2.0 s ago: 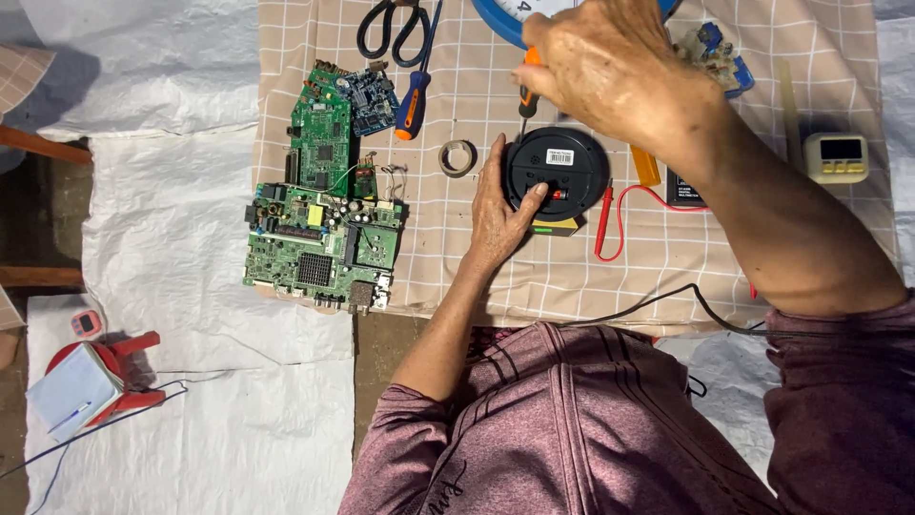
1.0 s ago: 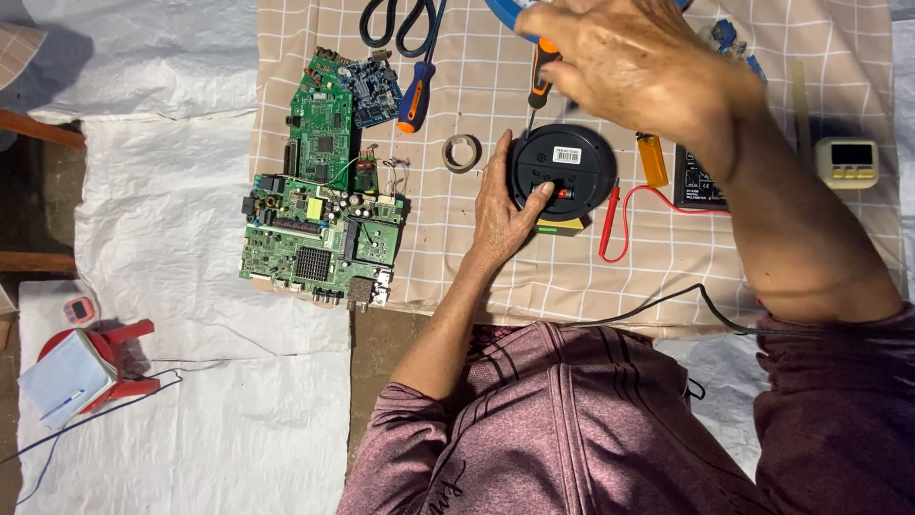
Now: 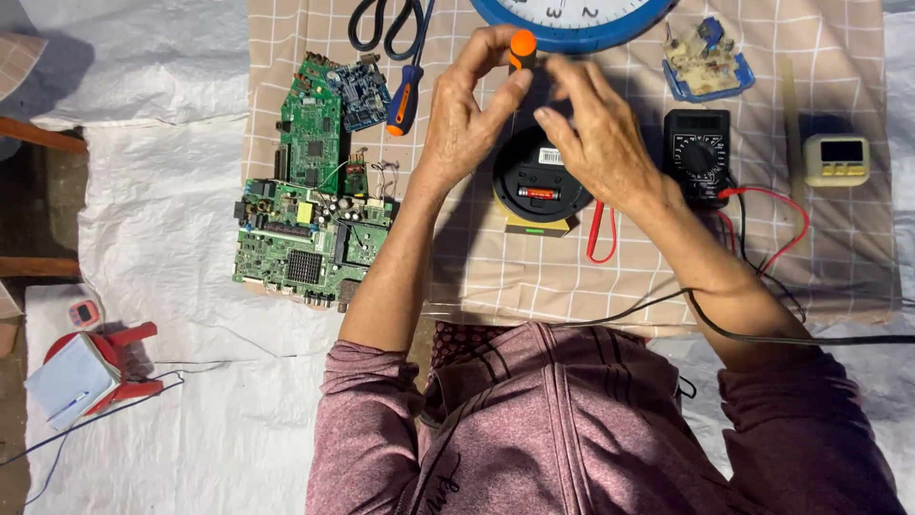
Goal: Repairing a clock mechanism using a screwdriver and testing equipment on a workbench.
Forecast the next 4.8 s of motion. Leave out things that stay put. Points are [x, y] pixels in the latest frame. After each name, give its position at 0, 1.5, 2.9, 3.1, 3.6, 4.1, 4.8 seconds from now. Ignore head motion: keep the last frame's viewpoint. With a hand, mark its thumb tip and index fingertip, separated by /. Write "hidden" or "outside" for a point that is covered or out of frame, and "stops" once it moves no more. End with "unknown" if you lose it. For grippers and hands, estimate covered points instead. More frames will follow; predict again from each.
orange and black screwdriver: [520, 69] [521, 93] [518, 99] [519, 98] [522, 102] [519, 101] [523, 94]
left hand: [527, 74]/[526, 47] [525, 92]/[516, 40] [560, 218]/[503, 145] stops
right hand: [539, 113]/[545, 69] [542, 63]/[502, 63] [530, 83]/[534, 75] [511, 79]/[531, 58] [528, 82]/[540, 76] [511, 86]/[544, 45] [536, 77]/[536, 47]

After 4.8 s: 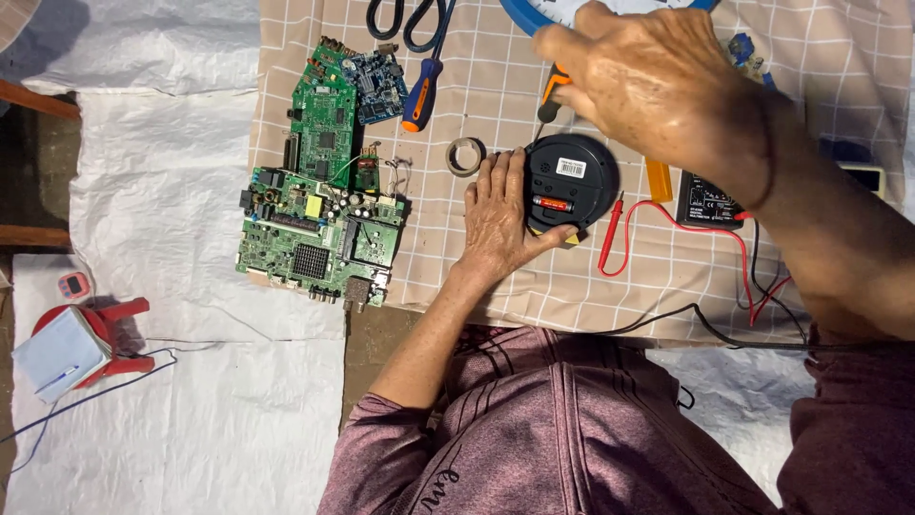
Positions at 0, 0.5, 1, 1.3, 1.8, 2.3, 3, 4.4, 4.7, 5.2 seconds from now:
orange and black screwdriver: [549, 107] [550, 111] [569, 81] [564, 97] [551, 113] [549, 114] [551, 112] hidden [557, 102] [545, 56]
left hand: [574, 230]/[520, 151] [574, 229]/[521, 151] [575, 229]/[520, 151] [575, 229]/[520, 151] [576, 231]/[520, 150] [573, 231]/[519, 152] [575, 230]/[520, 152] [574, 254]/[534, 157] [572, 250]/[535, 157] [569, 252]/[518, 169]
right hand: [565, 91]/[567, 60] [550, 93]/[569, 71] [584, 52]/[624, 40] [564, 68]/[606, 62] [578, 102]/[567, 91] [539, 95]/[581, 70] [571, 86]/[564, 59] unknown

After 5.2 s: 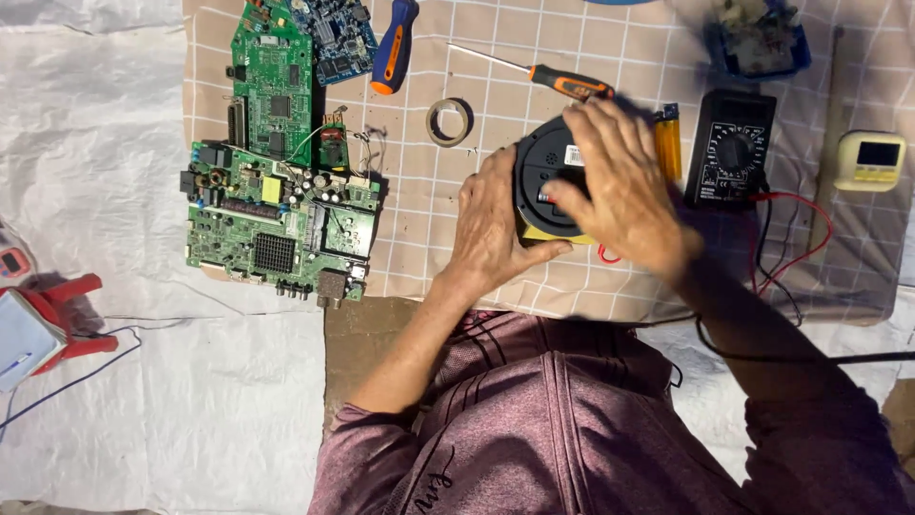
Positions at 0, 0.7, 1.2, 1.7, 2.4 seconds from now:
orange and black screwdriver: [543, 76] [543, 76] [543, 76] [543, 76] [557, 5]
left hand: [572, 245]/[515, 147] [558, 240]/[510, 154] [561, 233]/[512, 153] [566, 236]/[512, 150] [580, 243]/[533, 135]
right hand: [542, 181]/[568, 110] [508, 203]/[533, 121] [520, 220]/[525, 128] [519, 207]/[528, 124] [589, 23]/[576, 8]

